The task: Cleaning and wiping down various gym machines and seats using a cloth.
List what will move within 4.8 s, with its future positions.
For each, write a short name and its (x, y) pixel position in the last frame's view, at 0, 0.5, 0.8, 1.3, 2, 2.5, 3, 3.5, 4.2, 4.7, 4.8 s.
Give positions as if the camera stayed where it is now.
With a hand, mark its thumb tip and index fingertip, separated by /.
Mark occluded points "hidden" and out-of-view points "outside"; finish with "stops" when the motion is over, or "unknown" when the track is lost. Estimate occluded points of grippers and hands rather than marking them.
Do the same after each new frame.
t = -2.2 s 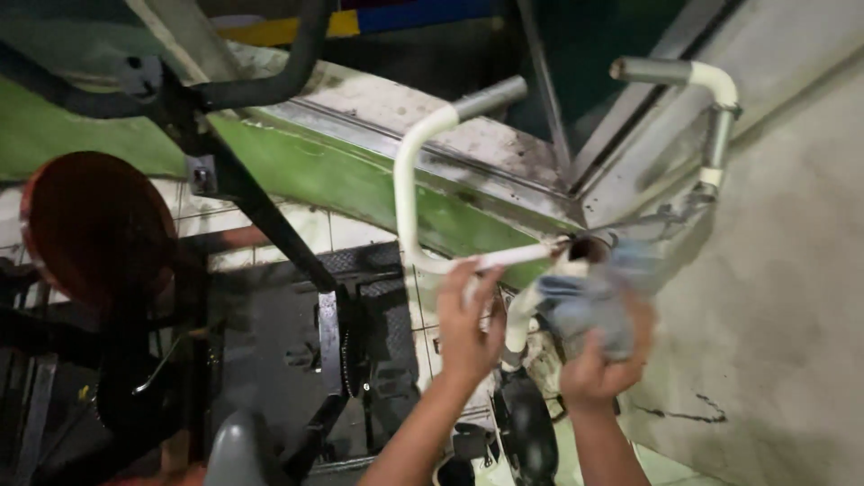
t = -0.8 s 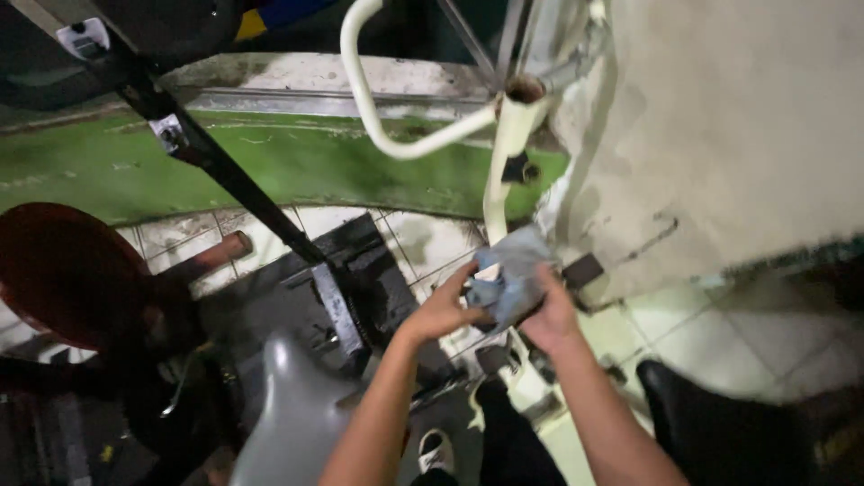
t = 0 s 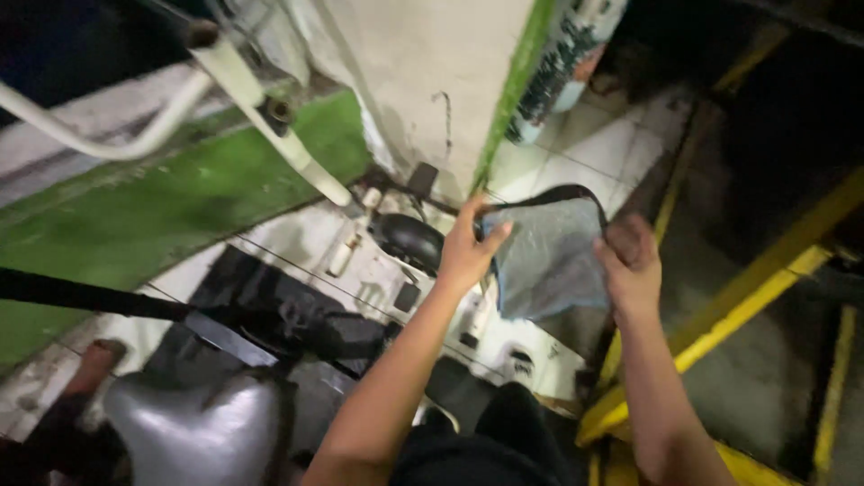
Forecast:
blue-grey cleaning cloth: (547, 257) (522, 238) (497, 237) (518, 210) (544, 249) (496, 269) (478, 243) (500, 224) (495, 196) (485, 226) (463, 168)
left hand: (506, 227)/(494, 204) (493, 272)/(472, 251) (477, 285)/(468, 274) (498, 311)/(457, 265) (491, 310)/(451, 263) (507, 331)/(458, 279) (487, 284)/(451, 265) (501, 247)/(467, 241) (510, 244)/(470, 237) (489, 253)/(444, 259) (497, 253)/(451, 254)
right hand: (591, 252)/(608, 224) (523, 225)/(535, 188) (478, 247)/(491, 202) (524, 221)/(512, 203) (562, 252)/(557, 243) (500, 306)/(486, 271) (492, 239)/(471, 238) (516, 236)/(493, 230) (527, 210)/(508, 208) (519, 225)/(495, 228) (493, 171)/(474, 170)

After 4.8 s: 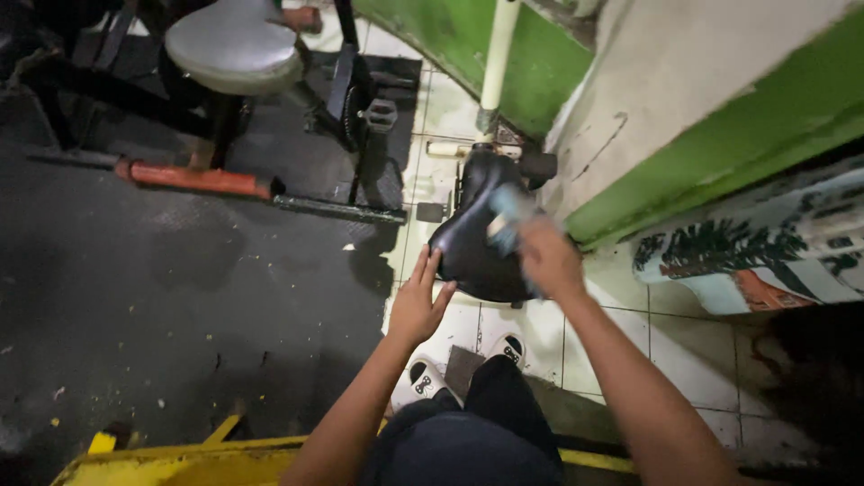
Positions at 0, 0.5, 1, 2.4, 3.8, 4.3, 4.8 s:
blue-grey cleaning cloth: (514, 224) (476, 240) (472, 147) (416, 157) (493, 233) (519, 220) (527, 206)
left hand: (453, 284)/(435, 247) (473, 282)/(429, 236) (462, 232)/(422, 218) (376, 201)/(378, 188) (465, 231)/(486, 223) (495, 207)/(502, 197) (492, 194)/(497, 196)
right hand: (523, 251)/(517, 234) (490, 279)/(475, 252) (473, 161)/(469, 137) (432, 130)/(408, 134) (496, 249)/(517, 240) (493, 220)/(516, 216) (502, 203)/(509, 198)

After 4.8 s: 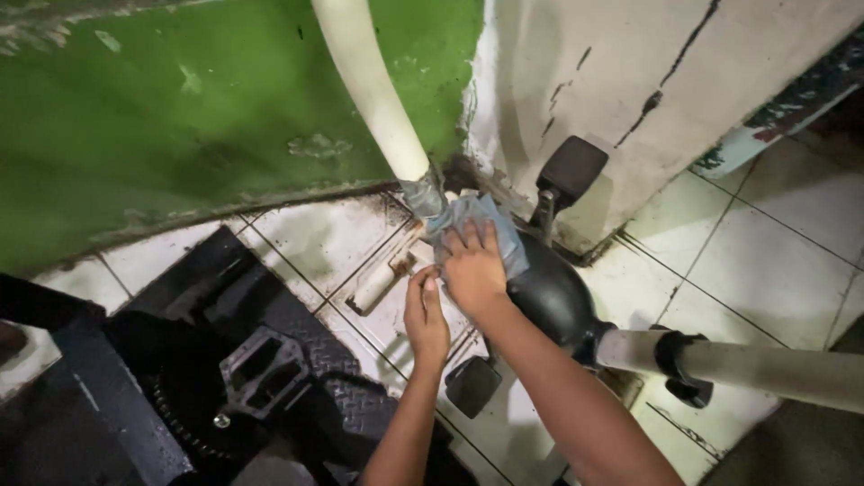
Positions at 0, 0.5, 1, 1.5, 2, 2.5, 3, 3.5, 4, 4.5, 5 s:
blue-grey cleaning cloth: (478, 232) (595, 284) (605, 255) (540, 257) (542, 273) (565, 324) (673, 301) (686, 245) (680, 137) (686, 148) (680, 194)
left hand: (428, 282)/(432, 271) (546, 263)/(541, 240) (541, 266)/(544, 242) (498, 298)/(472, 270) (489, 303)/(478, 275) (516, 325)/(526, 301) (589, 298)/(593, 265) (673, 201)/(671, 171) (664, 212)/(663, 159) (658, 203)/(671, 157) (676, 168)/(653, 141)
right hand: (450, 269)/(446, 251) (575, 331)/(579, 290) (608, 269)/(616, 245) (506, 264)/(500, 232) (540, 318)/(523, 291) (560, 360)/(549, 341) (677, 331)/(683, 293) (689, 243)/(694, 228) (674, 168)/(674, 153) (702, 167)/(691, 166) (677, 234)/(678, 203)

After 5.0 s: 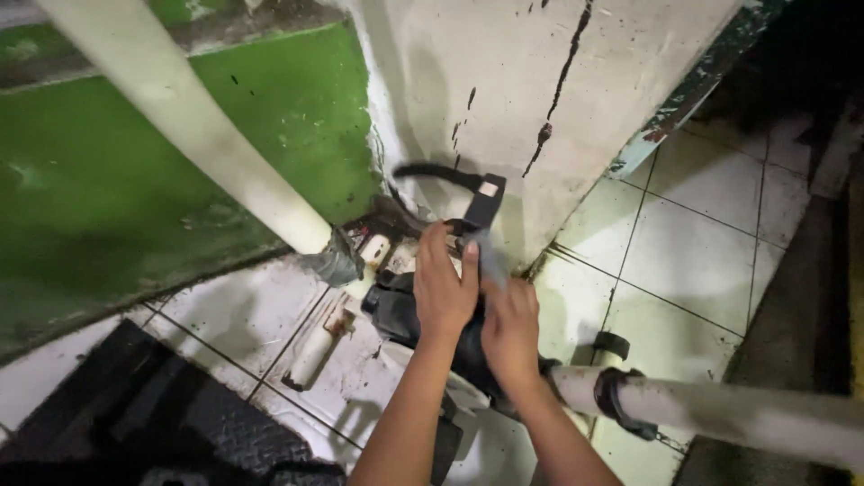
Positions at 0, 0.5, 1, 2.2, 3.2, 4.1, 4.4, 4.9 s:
blue-grey cleaning cloth: (490, 263) (517, 312) (408, 336) (387, 395) (362, 413) hidden hidden hidden
left hand: (469, 246)/(445, 223) (398, 318)/(387, 299) (366, 382)/(378, 365) (345, 403)/(337, 372) (362, 433)/(333, 403) unknown
right hand: (499, 302)/(489, 273) (488, 336)/(495, 304) (371, 366)/(374, 347) (398, 448)/(383, 427) (369, 439)/(352, 415) unknown

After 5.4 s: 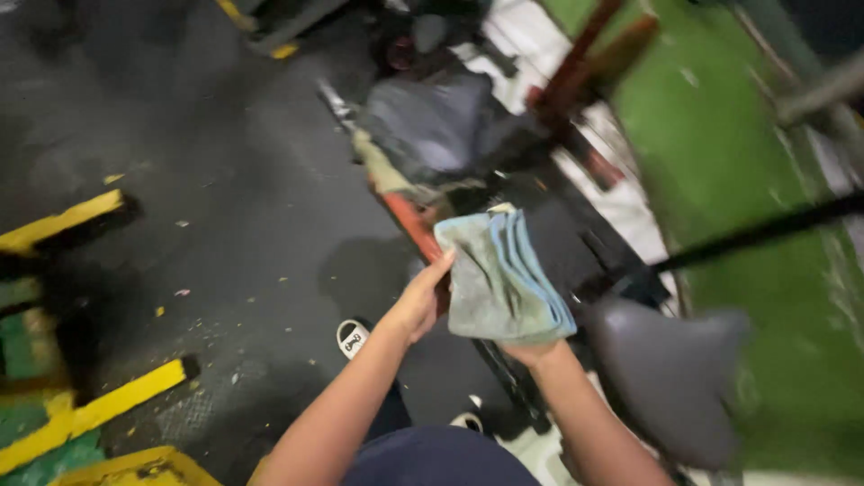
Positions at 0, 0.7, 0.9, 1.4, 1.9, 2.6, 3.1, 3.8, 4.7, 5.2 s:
blue-grey cleaning cloth: (502, 277) (245, 123) (230, 84) outside outside outside outside outside outside outside
left hand: (450, 255)/(475, 253) (191, 93)/(203, 89) (174, 56)/(180, 58) outside outside outside outside outside outside outside
right hand: (507, 274)/(479, 252) (267, 117)/(272, 117) (264, 67)/(262, 71) outside outside outside outside outside outside outside

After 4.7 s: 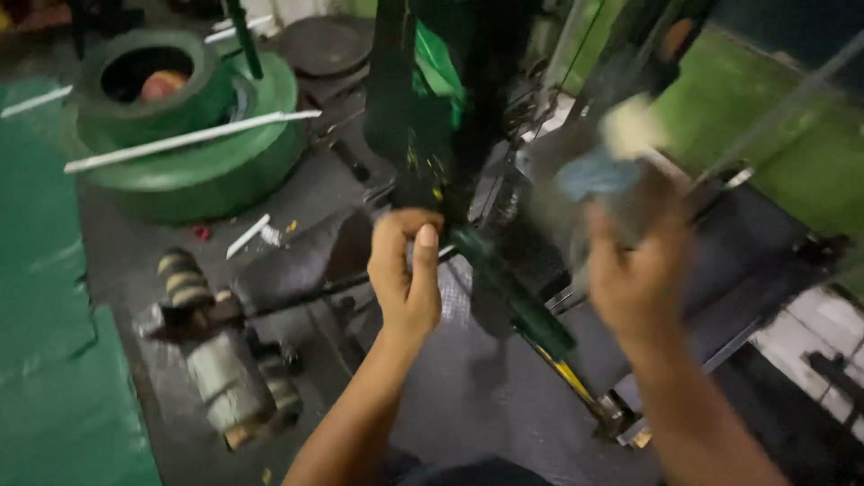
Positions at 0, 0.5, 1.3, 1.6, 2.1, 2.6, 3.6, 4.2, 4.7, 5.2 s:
blue-grey cleaning cloth: (605, 189) (439, 215) outside outside outside outside (515, 21) outside (506, 2) outside
left hand: (425, 230)/(433, 224) (313, 122)/(359, 116) outside outside outside outside outside outside (487, 50)/(532, 45) outside
right hand: (587, 205)/(609, 174) (395, 255)/(382, 220) (430, 71)/outside outside outside outside (489, 97)/(443, 38) outside (464, 118)/(433, 33) outside

